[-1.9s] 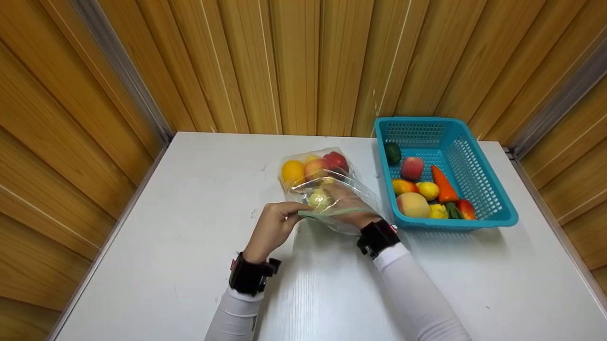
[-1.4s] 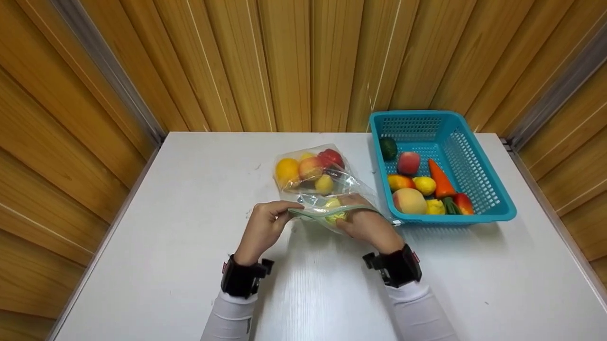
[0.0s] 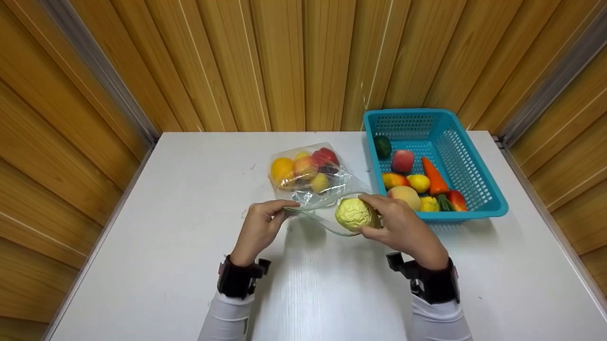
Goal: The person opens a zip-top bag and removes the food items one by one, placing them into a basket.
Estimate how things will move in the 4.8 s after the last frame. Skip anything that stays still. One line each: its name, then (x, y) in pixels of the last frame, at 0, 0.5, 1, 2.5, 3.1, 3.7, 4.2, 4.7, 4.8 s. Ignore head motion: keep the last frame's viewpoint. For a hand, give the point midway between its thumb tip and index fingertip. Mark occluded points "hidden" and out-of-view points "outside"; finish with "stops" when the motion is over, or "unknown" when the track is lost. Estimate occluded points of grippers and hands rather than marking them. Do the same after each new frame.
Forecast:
pale green cabbage: (354, 214) (372, 210) (391, 191) (392, 163) (386, 159) stops
right hand: (363, 215) (382, 211) (405, 192) (401, 169) (402, 164) (382, 166) (366, 199) (352, 216) (349, 217)

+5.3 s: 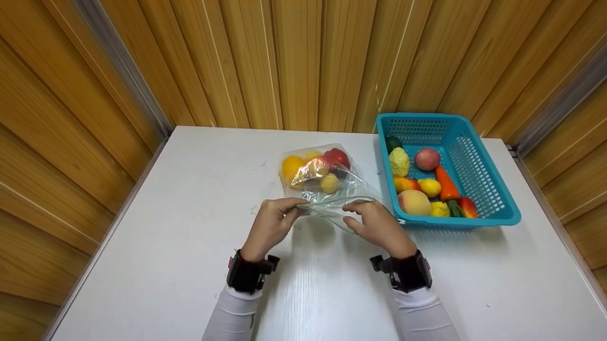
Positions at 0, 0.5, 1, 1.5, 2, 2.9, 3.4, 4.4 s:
red-yellow apple: (318, 168) (318, 168) (318, 168) (316, 169) (316, 181) (320, 186) (340, 195) (355, 208)
right hand: (348, 217) (336, 204) (318, 188) (320, 177) (319, 188) (324, 193) (344, 199) (357, 214)

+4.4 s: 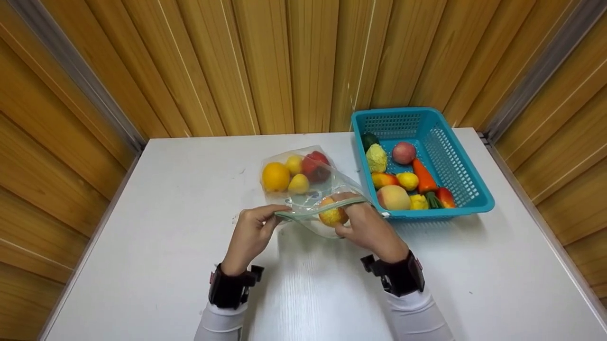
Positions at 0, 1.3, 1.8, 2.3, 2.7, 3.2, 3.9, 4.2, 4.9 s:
red-yellow apple: (333, 211) (363, 210) (396, 176) (401, 150) (399, 154) (398, 163) stops
right hand: (337, 215) (374, 211) (407, 176) (410, 150) (404, 155) (402, 167) (407, 158) (401, 149) (368, 191)

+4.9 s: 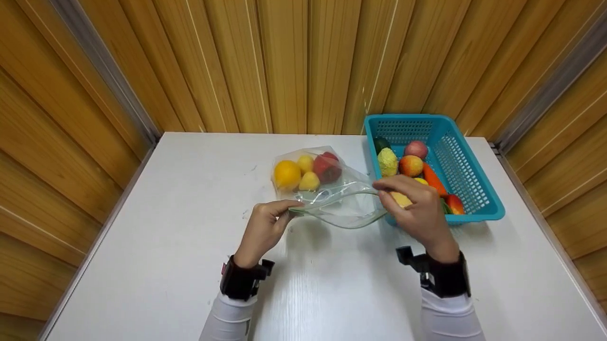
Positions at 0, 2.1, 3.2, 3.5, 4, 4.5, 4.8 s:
red bell pepper: (326, 168) (326, 168) (323, 162) (323, 163) (322, 171) (322, 176) (321, 181)

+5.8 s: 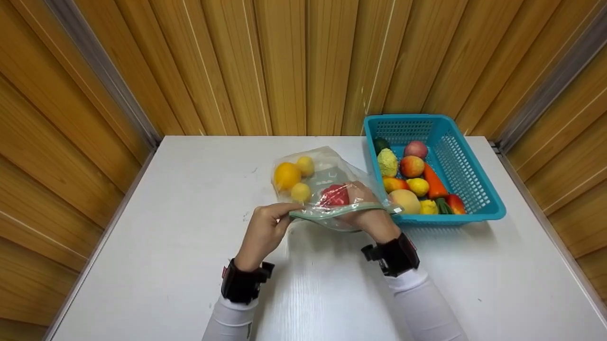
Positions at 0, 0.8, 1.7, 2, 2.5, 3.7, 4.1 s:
red bell pepper: (335, 198) (338, 218) (356, 224) (360, 224) (375, 221) (413, 187) hidden
right hand: (341, 202) (346, 215) (363, 223) (368, 222) (384, 220) (427, 186) unknown

